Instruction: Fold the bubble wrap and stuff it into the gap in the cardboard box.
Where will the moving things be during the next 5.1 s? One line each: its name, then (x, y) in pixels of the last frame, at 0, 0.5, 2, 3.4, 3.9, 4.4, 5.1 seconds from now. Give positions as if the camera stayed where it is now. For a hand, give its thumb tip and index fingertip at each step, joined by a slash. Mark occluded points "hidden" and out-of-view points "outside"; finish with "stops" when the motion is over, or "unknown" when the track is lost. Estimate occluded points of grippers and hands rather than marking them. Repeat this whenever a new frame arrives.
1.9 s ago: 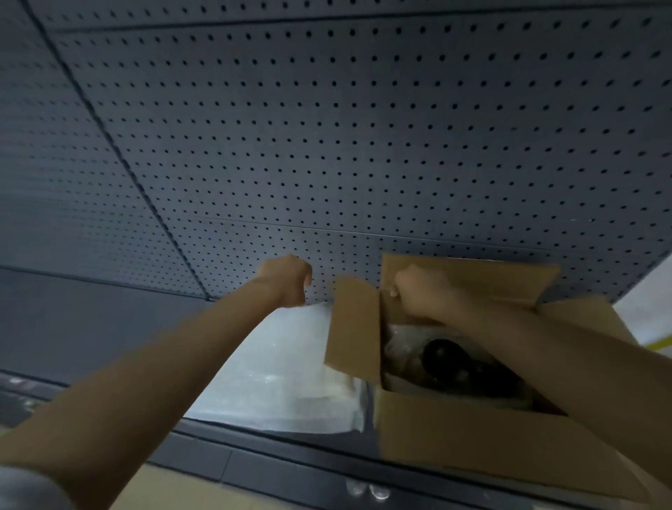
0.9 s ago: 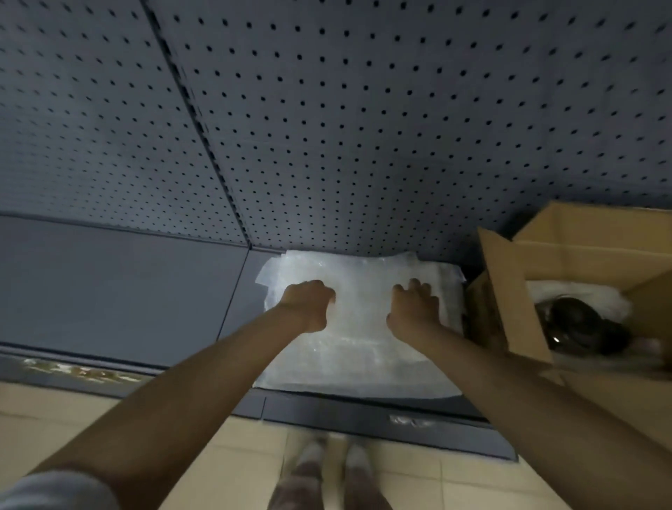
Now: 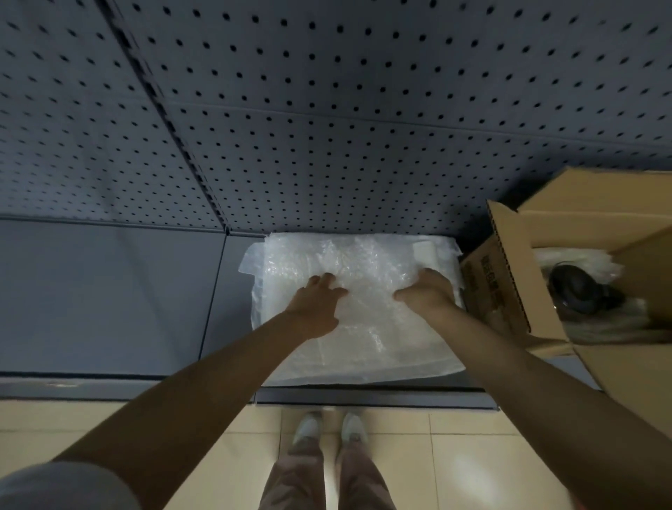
clear bubble wrap sheet: (362, 294) (319, 285) (330, 265) (353, 262) (451, 182) (658, 220) (532, 278)
left hand: (335, 316)/(348, 283) (295, 293)/(307, 290) (297, 275)/(300, 246) (345, 264)/(332, 218) (438, 197)/(417, 182) (561, 225)/(560, 197) (547, 244)/(536, 232)
right hand: (391, 292)/(415, 281) (330, 299)/(352, 258) (348, 286)/(342, 259) (376, 268)/(406, 221) (443, 219)/(472, 184) outside (585, 303)/(567, 270)

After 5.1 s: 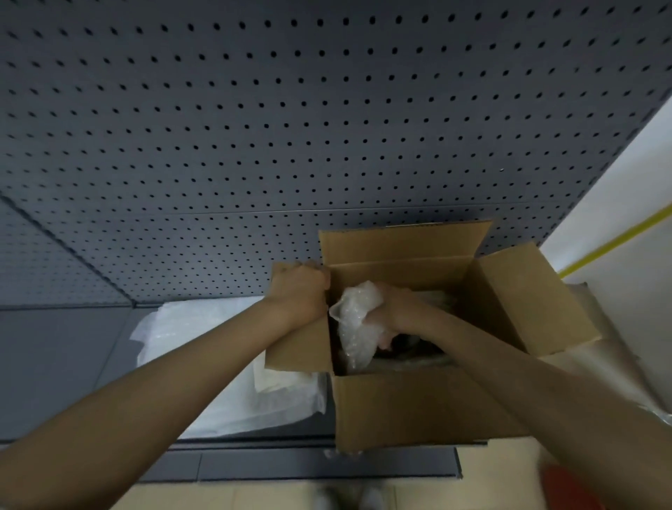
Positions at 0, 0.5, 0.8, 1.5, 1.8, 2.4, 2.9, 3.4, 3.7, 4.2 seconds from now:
clear bubble wrap sheet: (357, 321) (346, 323) (344, 327) (341, 353) (343, 354) (344, 347) (347, 338) hidden hidden hidden
left hand: (322, 291)/(325, 281) (327, 298)/(321, 284) (333, 315)/(326, 296) (335, 313)/(334, 290) (334, 315)/(334, 292) (332, 317)/(335, 297) (305, 310)/(303, 292) (198, 321)/(205, 295) (150, 339)/(161, 314) (170, 372)/(183, 351)
right hand: (368, 339)/(368, 311) (348, 315)/(358, 323) (348, 315)/(347, 326) (340, 330)/(344, 333) (344, 330)/(340, 320) (334, 329)/(337, 336) (344, 304)/(346, 318) (241, 275)/(243, 288) (197, 300)/(208, 314) (233, 360)/(232, 368)

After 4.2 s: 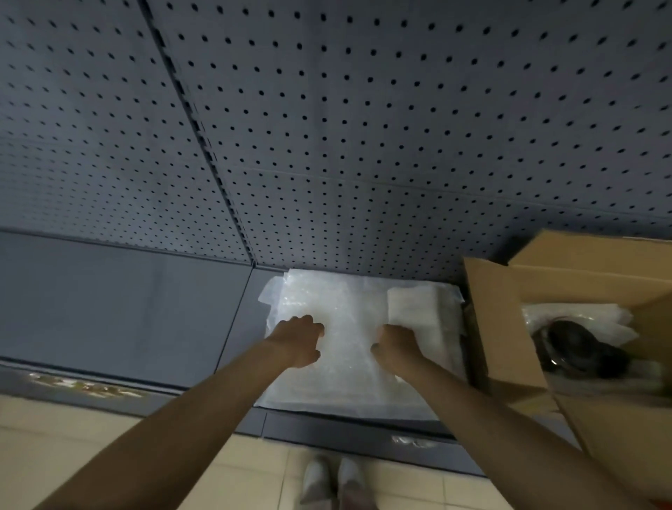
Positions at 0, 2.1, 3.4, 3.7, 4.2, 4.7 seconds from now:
clear bubble wrap sheet: (338, 336) (352, 321) (338, 309) (336, 347) (336, 301) (365, 256)
left hand: (320, 346)/(323, 325) (345, 323)/(352, 322) (307, 307)/(308, 309) (332, 323)/(323, 327) (337, 316)/(310, 304) (271, 296)/(278, 275)
right hand: (378, 344)/(382, 353) (329, 342)/(331, 353) (371, 315)/(359, 301) (340, 334)/(355, 324) (330, 300)/(335, 304) (378, 261)/(382, 235)

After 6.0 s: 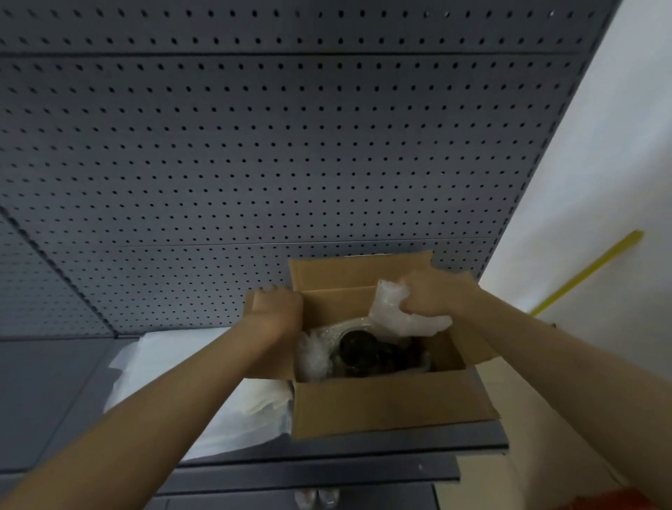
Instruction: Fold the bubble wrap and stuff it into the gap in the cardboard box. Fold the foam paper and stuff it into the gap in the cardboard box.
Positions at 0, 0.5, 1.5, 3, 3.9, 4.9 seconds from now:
clear bubble wrap sheet: (401, 312) (395, 333) (408, 346) (411, 346) stops
white foam paper: (265, 394) (265, 394) (265, 394) (265, 394) (265, 394) (237, 363)
left hand: (297, 320)/(291, 305) (301, 321)/(290, 306) (297, 317)/(295, 310) (239, 324)/(239, 311) (91, 373)/(103, 365) (124, 389)/(143, 379)
right hand: (402, 308)/(405, 307) (398, 313)/(400, 316) (401, 316)/(397, 315) (385, 315)/(389, 322) (174, 346)/(180, 338) (238, 362)/(263, 338)

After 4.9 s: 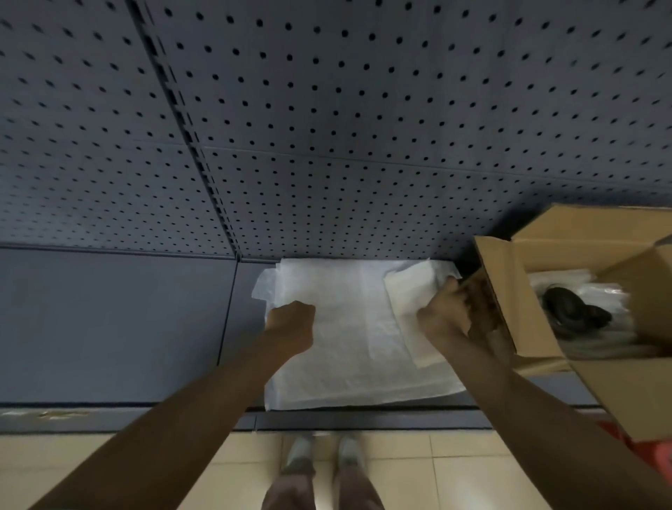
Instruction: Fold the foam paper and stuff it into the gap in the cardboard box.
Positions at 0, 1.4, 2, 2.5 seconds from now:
white foam paper: (418, 310) (457, 262) outside outside
left hand: (299, 329)/(307, 318) (417, 272)/(425, 225) (586, 260)/(574, 259) (552, 287)/(533, 271)
right hand: (426, 310)/(451, 286) (464, 266)/(483, 236) outside outside/(663, 293)

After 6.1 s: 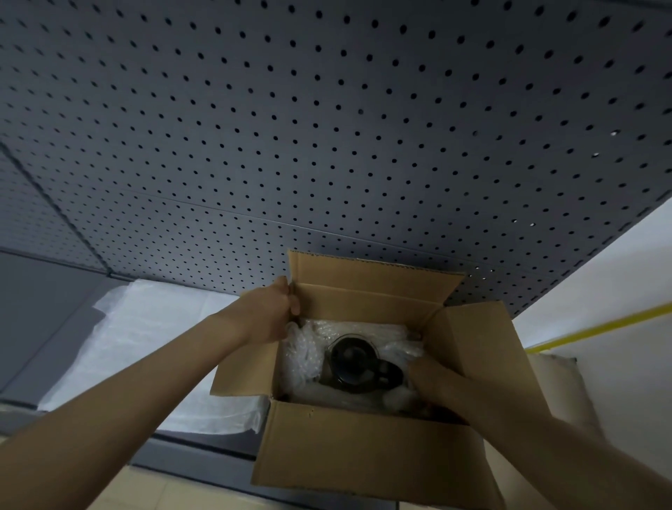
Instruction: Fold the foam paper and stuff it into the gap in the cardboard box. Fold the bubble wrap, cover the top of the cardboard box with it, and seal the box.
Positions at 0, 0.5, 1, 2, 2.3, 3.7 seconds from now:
white foam paper: hidden hidden (414, 397) hidden hidden (320, 390)
left hand: (291, 323)/(301, 308) (292, 323)/(296, 315) (292, 320)/(291, 313) (261, 342)/(262, 314) (233, 303)/(241, 289) (69, 340)/(99, 319)

